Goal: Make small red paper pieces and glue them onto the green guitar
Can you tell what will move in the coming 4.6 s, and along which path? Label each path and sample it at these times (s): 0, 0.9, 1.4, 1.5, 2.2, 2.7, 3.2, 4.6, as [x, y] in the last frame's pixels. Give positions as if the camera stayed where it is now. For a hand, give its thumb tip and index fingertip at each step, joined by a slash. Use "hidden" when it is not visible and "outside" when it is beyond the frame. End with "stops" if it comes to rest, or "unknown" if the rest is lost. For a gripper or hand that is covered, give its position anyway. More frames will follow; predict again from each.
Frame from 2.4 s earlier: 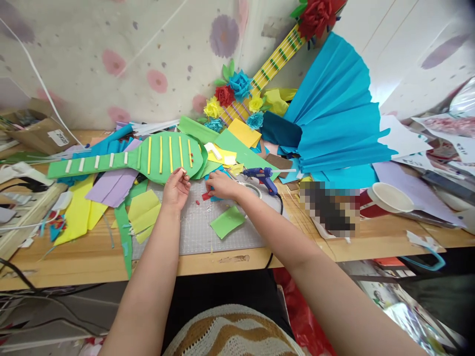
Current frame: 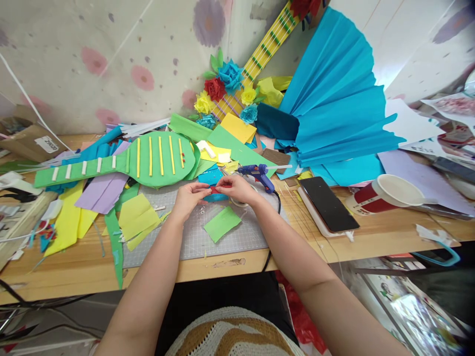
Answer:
small red paper piece: [214, 188] [213, 186] [209, 174] [211, 175] [214, 184] [213, 184] [212, 182] [218, 174]
left hand: [213, 190]/[209, 186] [213, 188]/[209, 185] [204, 180]/[200, 179] [205, 181]/[201, 179] [212, 186]/[201, 183] [213, 187]/[203, 184] [212, 185]/[207, 182] [212, 182]/[210, 181]
right hand: [215, 189]/[217, 191] [213, 187]/[216, 189] [215, 179]/[218, 172] [212, 183]/[217, 174] [212, 181]/[215, 179] [212, 183]/[214, 182] [211, 183]/[213, 179] [213, 183]/[222, 179]

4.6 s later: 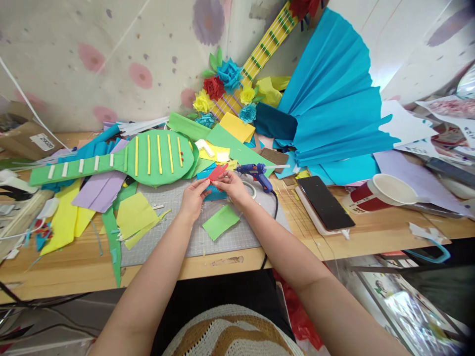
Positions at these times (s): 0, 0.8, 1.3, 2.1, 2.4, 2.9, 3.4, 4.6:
small red paper piece: [217, 173] [215, 174] [214, 177] [219, 176] [219, 175] [219, 176] [215, 181] [206, 185]
left hand: [211, 181]/[208, 180] [209, 181]/[207, 183] [210, 184]/[210, 187] [209, 189]/[213, 182] [205, 184]/[207, 175] [213, 182]/[210, 181] [211, 183]/[208, 183] [201, 181]/[199, 180]
right hand: [212, 182]/[220, 178] [212, 184]/[218, 177] [211, 187]/[218, 179] [213, 185]/[218, 176] [213, 183]/[217, 176] [210, 185]/[216, 178] [214, 183]/[220, 177] [228, 189]/[228, 190]

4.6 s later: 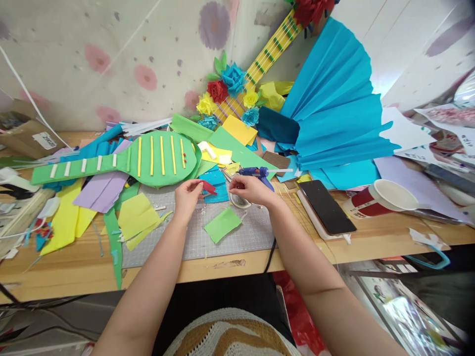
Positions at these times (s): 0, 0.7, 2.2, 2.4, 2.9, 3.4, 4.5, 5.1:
small red paper piece: [209, 187] [212, 190] [217, 191] [217, 191] [217, 192] [217, 192] [216, 186] [219, 188]
blue hot glue gun: [255, 173] [255, 174] [240, 185] [240, 184] [240, 185] [239, 185] [255, 174] [256, 175]
left hand: [204, 183]/[202, 182] [210, 184]/[208, 182] [213, 188]/[212, 186] [214, 188]/[212, 187] [214, 188]/[212, 186] [214, 188]/[211, 186] [212, 184]/[209, 182] [215, 187]/[213, 184]
right hand: [231, 191]/[231, 192] [250, 182]/[254, 180] [233, 193]/[232, 188] [234, 193]/[231, 188] [234, 193]/[232, 188] [234, 193]/[232, 190] [249, 178]/[253, 179] [232, 190]/[230, 188]

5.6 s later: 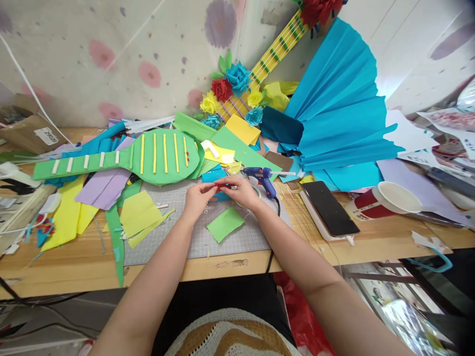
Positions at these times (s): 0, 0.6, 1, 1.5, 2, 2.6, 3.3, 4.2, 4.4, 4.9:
right hand: [220, 187]/[214, 185] [219, 191]/[210, 182] [224, 185]/[215, 175] [222, 181]/[217, 178] [221, 185]/[221, 188] stops

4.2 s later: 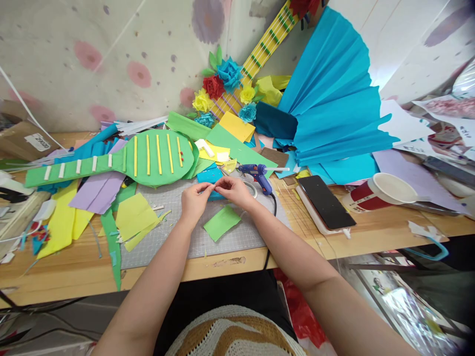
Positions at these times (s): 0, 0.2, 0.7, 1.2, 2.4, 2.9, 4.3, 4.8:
small red paper piece: [215, 186] [220, 188] [221, 184] [221, 185] [209, 180] [209, 178] [191, 170] [189, 171]
white-handled scissors: [249, 188] [249, 188] [249, 188] [249, 188] [249, 188] [249, 188] [226, 186] [213, 188]
left hand: [214, 186]/[213, 186] [215, 184]/[215, 184] [212, 179]/[213, 183] [216, 185]/[214, 184] [202, 182]/[199, 183] [202, 181]/[199, 182] [189, 178]/[190, 175] [197, 181]/[198, 177]
right hand: [215, 189]/[214, 189] [215, 191]/[215, 186] [213, 189]/[215, 188] [213, 190]/[215, 189] [254, 195]/[268, 200] [261, 188]/[278, 197] [229, 200]/[232, 187] [212, 203]/[221, 187]

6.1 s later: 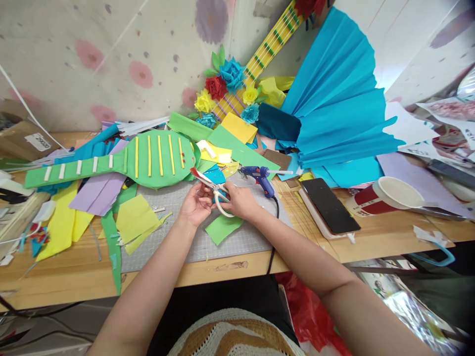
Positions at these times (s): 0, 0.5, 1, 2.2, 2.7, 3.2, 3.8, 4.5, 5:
small red paper piece: [194, 172] [199, 172] [213, 183] [208, 184] [207, 186] [208, 185] [211, 189] stops
blue hot glue gun: [257, 174] [257, 174] [257, 174] [257, 174] [257, 174] [256, 173] [244, 182] [240, 186] [241, 186]
white-handled scissors: [215, 189] [221, 190] [225, 194] [230, 190] [234, 191] [239, 197] stops
left hand: [202, 184]/[204, 183] [200, 181]/[200, 181] [208, 185]/[207, 185] [209, 182]/[207, 183] [208, 184]/[206, 183] [210, 184]/[209, 184] stops
right hand: [213, 202]/[224, 191] [217, 203]/[226, 194] [219, 207]/[228, 196] [229, 195]/[236, 192] [242, 194]/[247, 194] [253, 184]/[260, 185] [240, 192]/[238, 187] [235, 195]/[237, 190] [235, 195]/[238, 191]

